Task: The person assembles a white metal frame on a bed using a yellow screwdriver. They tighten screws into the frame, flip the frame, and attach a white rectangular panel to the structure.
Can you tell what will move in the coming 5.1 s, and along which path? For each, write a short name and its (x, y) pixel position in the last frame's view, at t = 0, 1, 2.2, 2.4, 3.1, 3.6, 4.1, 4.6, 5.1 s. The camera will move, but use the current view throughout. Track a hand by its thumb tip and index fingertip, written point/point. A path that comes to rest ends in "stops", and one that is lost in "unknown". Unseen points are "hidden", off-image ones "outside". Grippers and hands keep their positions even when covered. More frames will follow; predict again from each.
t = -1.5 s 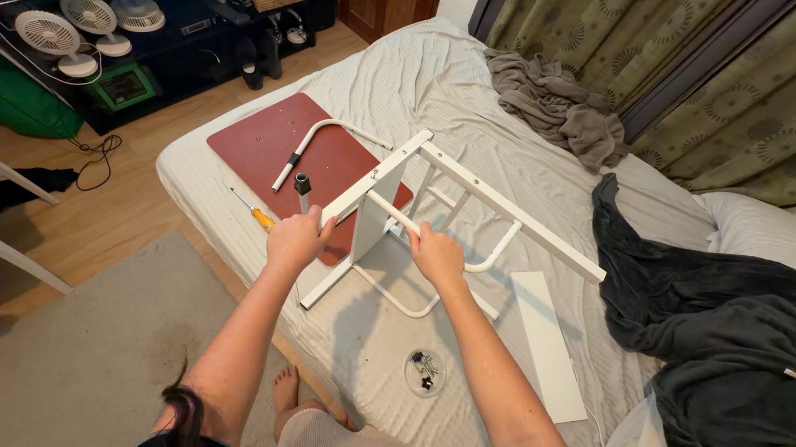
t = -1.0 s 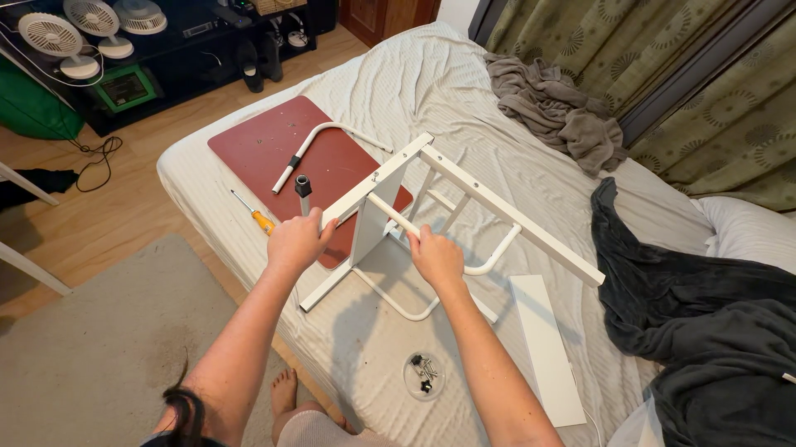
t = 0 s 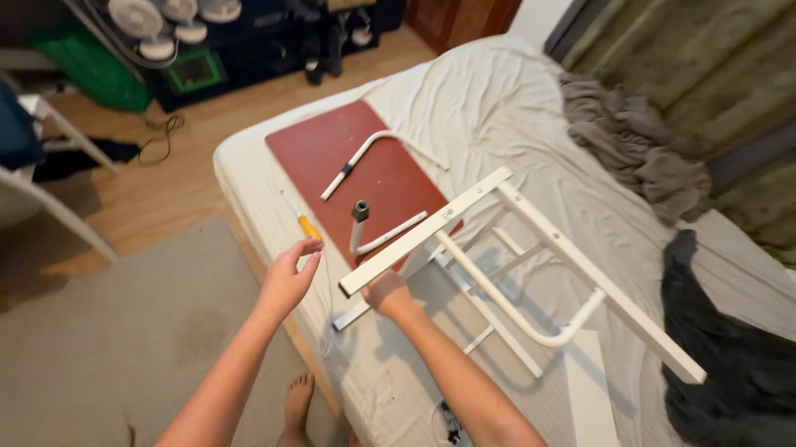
yellow screwdriver: (302, 221) (311, 220) (402, 313) (440, 316) (527, 245) (493, 206) (480, 200) (475, 201) (470, 191)
white metal frame: (500, 264) (500, 264) (487, 264) (485, 274) (474, 281) (469, 278) stops
left hand: (317, 257)/(317, 245) (306, 227)/(307, 213) (395, 236)/(386, 226) (399, 260)/(385, 247) (382, 271)/(356, 269) (380, 267)/(359, 271) (423, 236)/(424, 228) stops
right hand: (364, 284)/(367, 277) (312, 251)/(310, 237) (414, 337)/(419, 316) (453, 340)/(463, 317) (546, 251)/(555, 238) (501, 195)/(515, 190) (484, 188)/(499, 183) (478, 188)/(492, 182) (466, 174)/(485, 172)

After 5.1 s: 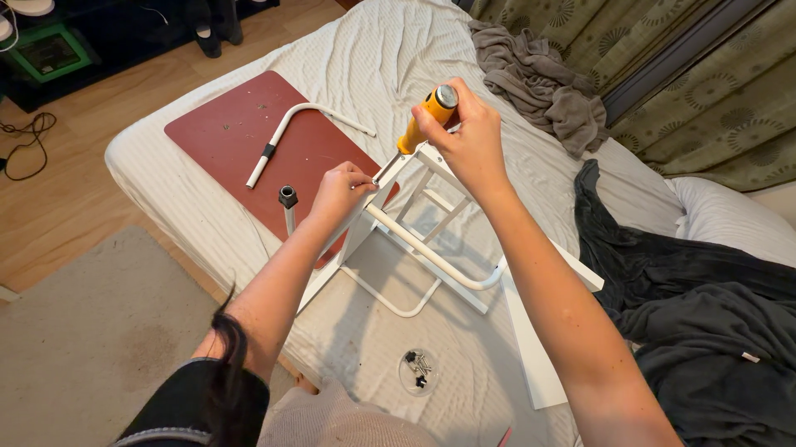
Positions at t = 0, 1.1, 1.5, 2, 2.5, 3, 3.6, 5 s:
yellow screwdriver: (419, 130) (406, 127) (403, 127) (416, 121) (413, 127) (411, 130) (414, 130) (409, 136)
left hand: (373, 190)/(375, 183) (374, 188)/(377, 182) (376, 188)/(377, 180) (376, 187)/(377, 181) (361, 223)/(342, 216) (363, 221)/(348, 212) (363, 223)/(347, 214) (366, 214)/(376, 186)
right hand: (416, 108)/(434, 105) (420, 124)/(408, 93) (397, 120)/(409, 85) (414, 116)/(415, 78) (411, 107)/(435, 91) (410, 114)/(407, 87) (416, 121)/(411, 84) (412, 125)/(436, 103)

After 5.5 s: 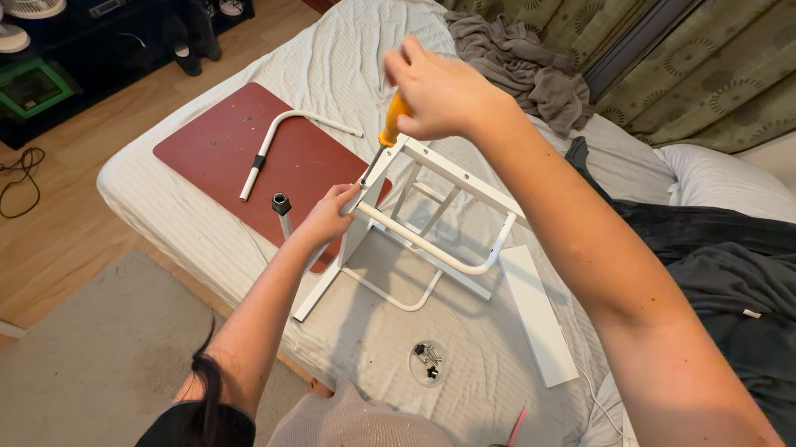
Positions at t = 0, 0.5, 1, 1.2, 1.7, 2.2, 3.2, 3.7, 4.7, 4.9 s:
yellow screwdriver: (391, 127) (371, 131) (380, 132) (367, 133) (378, 128) (378, 130) (383, 132) (378, 129) (360, 133) (361, 131)
right hand: (399, 122)/(395, 78) (369, 114)/(371, 84) (387, 108)/(386, 76) (358, 127)/(358, 94) (366, 104)/(385, 78) (378, 117)/(376, 89) (379, 105)/(393, 78) (384, 114)/(378, 87) (350, 116)/(351, 92) (348, 101)/(367, 77)

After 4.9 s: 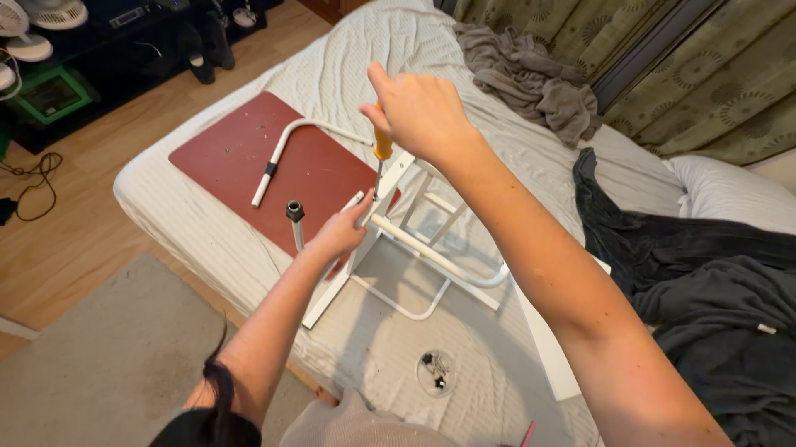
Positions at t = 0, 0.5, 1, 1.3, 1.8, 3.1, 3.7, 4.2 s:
yellow screwdriver: (382, 143) (393, 146) (382, 141) (390, 143) (396, 144) (404, 139) (409, 144) (412, 139)
right hand: (370, 113)/(389, 90) (391, 124)/(391, 93) (376, 122)/(377, 95) (387, 122)/(392, 90) (383, 119)/(396, 97) (396, 110)/(423, 97) (415, 137)/(416, 101) (419, 124)/(418, 95)

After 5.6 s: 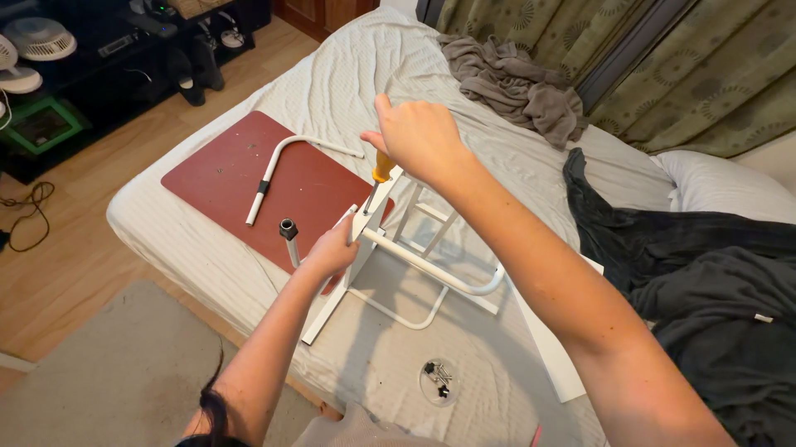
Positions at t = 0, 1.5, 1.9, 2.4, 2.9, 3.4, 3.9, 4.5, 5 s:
right hand: (372, 142)/(396, 121) (382, 153)/(379, 127) (372, 160)/(368, 132) (376, 151)/(396, 132) (367, 138)/(394, 127) (372, 152)/(399, 128) (383, 154)/(403, 130) (370, 168)/(377, 132) (339, 147)/(326, 140)

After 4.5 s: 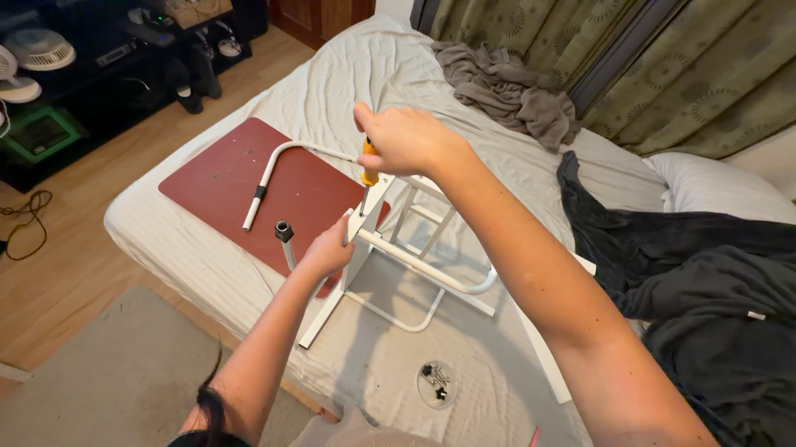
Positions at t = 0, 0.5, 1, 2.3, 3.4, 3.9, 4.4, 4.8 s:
right hand: (366, 165)/(372, 130) (335, 144)/(322, 138) (363, 100)/(371, 129) (349, 130)/(350, 157) (345, 108)/(324, 123) (404, 105)/(382, 133) (359, 126)/(350, 135) (339, 116)/(351, 149)

